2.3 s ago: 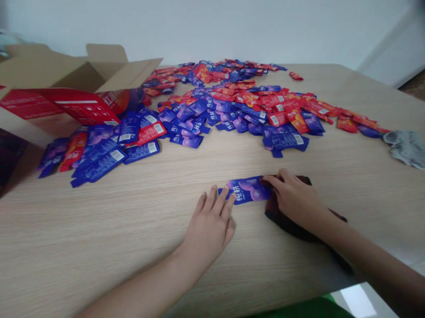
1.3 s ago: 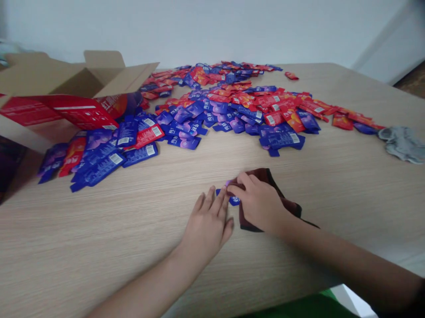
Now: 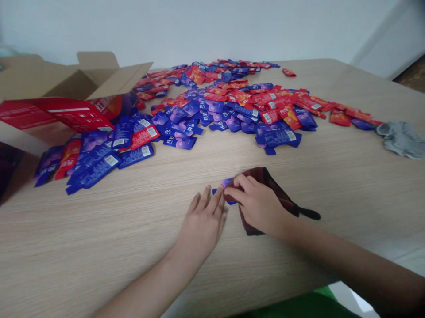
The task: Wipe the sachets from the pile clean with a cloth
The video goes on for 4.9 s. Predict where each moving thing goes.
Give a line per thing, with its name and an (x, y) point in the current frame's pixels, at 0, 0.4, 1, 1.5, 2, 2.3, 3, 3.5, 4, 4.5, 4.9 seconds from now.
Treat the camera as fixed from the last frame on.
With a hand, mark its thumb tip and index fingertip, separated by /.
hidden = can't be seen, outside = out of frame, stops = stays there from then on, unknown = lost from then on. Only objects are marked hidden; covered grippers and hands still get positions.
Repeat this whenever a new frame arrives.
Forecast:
purple sachet: (228, 189) (241, 188) (240, 187) (239, 187) (235, 189) (245, 194) (238, 194) (221, 190) (231, 187) (217, 225) (224, 222)
dark brown cloth: (262, 199) (291, 206) (289, 200) (281, 193) (272, 188) (278, 191) (278, 193) (276, 200) (283, 203) (259, 193) (265, 197)
left hand: (224, 213)/(226, 195) (224, 214)/(227, 195) (223, 213)/(228, 195) (224, 213)/(228, 195) (231, 219)/(228, 197) (242, 206)/(239, 212) (239, 204)/(231, 195) (234, 207)/(234, 186) (234, 193)/(223, 189) (219, 202)/(218, 200) (211, 200)/(217, 195)
right hand: (241, 197)/(228, 194) (278, 193)/(262, 198) (274, 187)/(262, 191) (258, 187)/(249, 182) (255, 180)/(245, 178) (263, 180)/(249, 175) (256, 190)/(244, 189) (258, 199)/(245, 200) (265, 188)/(248, 190) (242, 193)/(229, 193) (253, 190)/(237, 183)

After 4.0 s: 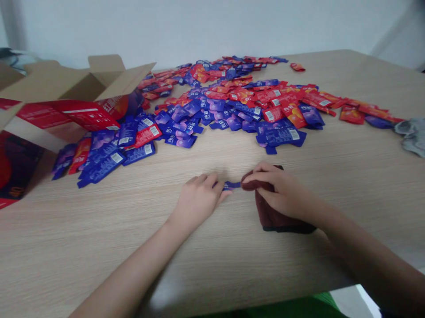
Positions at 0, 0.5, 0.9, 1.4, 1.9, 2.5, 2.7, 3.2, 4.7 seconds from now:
purple sachet: (227, 185) (212, 223) (219, 220) (219, 209) (216, 198) (219, 200) (224, 188) (222, 174) (228, 176)
dark brown cloth: (278, 203) (255, 192) (260, 196) (267, 194) (256, 197) (255, 190) (261, 186) (251, 169) (268, 174)
left hand: (229, 192)/(220, 187) (214, 200)/(214, 198) (208, 198)/(214, 193) (205, 207)/(211, 190) (196, 240)/(201, 216) (204, 236)/(205, 210) (213, 218)/(208, 193) (214, 202)/(209, 179) (215, 202)/(211, 179)
right hand: (260, 187)/(243, 189) (237, 192)/(224, 191) (249, 189)/(233, 182) (259, 182)/(244, 175) (248, 180)/(234, 170) (236, 192)/(226, 180) (246, 173)/(234, 167) (232, 171)/(223, 162) (251, 168)/(238, 166)

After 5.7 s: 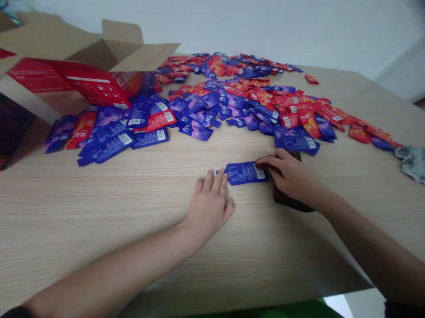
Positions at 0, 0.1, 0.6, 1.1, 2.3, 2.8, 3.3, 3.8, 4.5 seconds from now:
purple sachet: (245, 173) (240, 175) (244, 171) (231, 178) (254, 175) (245, 177) (237, 181) (231, 183) (225, 182)
dark brown cloth: (288, 182) (271, 181) (286, 186) (253, 173) (291, 166) (280, 171) (270, 173) (257, 174) (252, 174)
left hand: (230, 198)/(226, 175) (231, 199)/(227, 176) (231, 200)/(228, 177) (232, 200)/(228, 177) (236, 168)/(243, 173) (229, 192)/(232, 189) (235, 196)/(232, 189) (234, 199)/(230, 195) (232, 199)/(230, 182)
right hand: (268, 168)/(256, 166) (255, 173)/(241, 171) (269, 176)/(258, 177) (233, 182)/(225, 167) (289, 153)/(278, 140) (273, 163)/(262, 151) (251, 179)/(240, 169) (239, 184)/(230, 168) (239, 186)/(227, 174)

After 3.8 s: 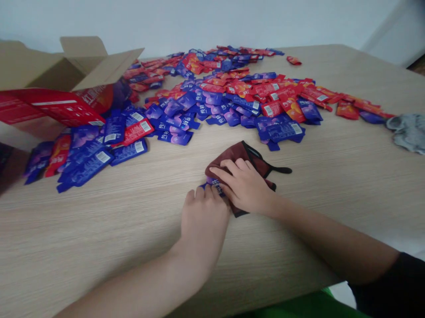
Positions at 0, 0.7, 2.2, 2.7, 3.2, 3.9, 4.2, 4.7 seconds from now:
purple sachet: (214, 185) (209, 185) (218, 181) (225, 179) (235, 177) (221, 180) (234, 178) (236, 178)
dark brown cloth: (239, 173) (234, 174) (248, 176) (259, 178) (283, 181) (252, 177) (274, 180) (282, 180)
left hand: (218, 203)/(216, 198) (217, 202)/(214, 185) stops
right hand: (222, 186)/(212, 171) (222, 188)/(209, 177) (232, 186)/(220, 181) (241, 180)/(230, 174) (264, 169)/(256, 165) (238, 185)/(226, 182) (256, 174)/(246, 173) (264, 167)/(255, 166)

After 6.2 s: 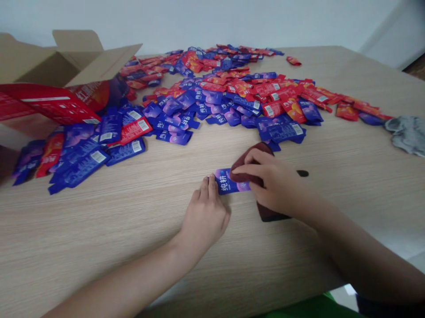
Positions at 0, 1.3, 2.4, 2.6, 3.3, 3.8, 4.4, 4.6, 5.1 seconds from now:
purple sachet: (232, 181) (224, 187) (220, 190) (221, 181) (227, 182) (231, 179) (220, 180) (231, 178) (221, 180)
dark brown cloth: (264, 181) (247, 171) (247, 173) (255, 176) (259, 176) (271, 177) (252, 175) (271, 175) (255, 176)
right hand: (249, 179)/(234, 176) (232, 180)/(218, 169) (226, 187)/(214, 179) (236, 187)/(222, 182) (242, 178)/(228, 173) (251, 175)/(241, 171) (238, 187)/(225, 184) (252, 178)/(242, 179) (241, 187)/(228, 186)

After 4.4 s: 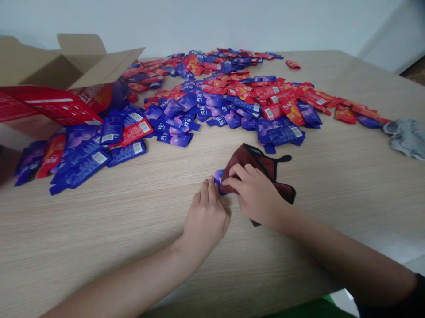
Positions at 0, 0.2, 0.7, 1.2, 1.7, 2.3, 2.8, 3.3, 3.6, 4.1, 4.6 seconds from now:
purple sachet: (220, 181) (231, 180) (221, 181) (235, 179) (225, 181) (219, 184) (234, 179) (227, 181) (227, 181) (232, 180) (221, 187)
dark brown cloth: (252, 177) (271, 176) (255, 178) (277, 184) (258, 175) (247, 168) (272, 169) (263, 172) (257, 169) (271, 173) (248, 173)
right hand: (238, 189)/(226, 185) (253, 180)/(243, 180) (241, 189)/(229, 187) (260, 177)/(249, 179) (235, 178)/(227, 171) (224, 177)/(217, 170) (255, 162)/(246, 162) (241, 176)/(234, 171) (241, 172)/(230, 165) (251, 171)/(242, 168) (232, 188)/(219, 183)

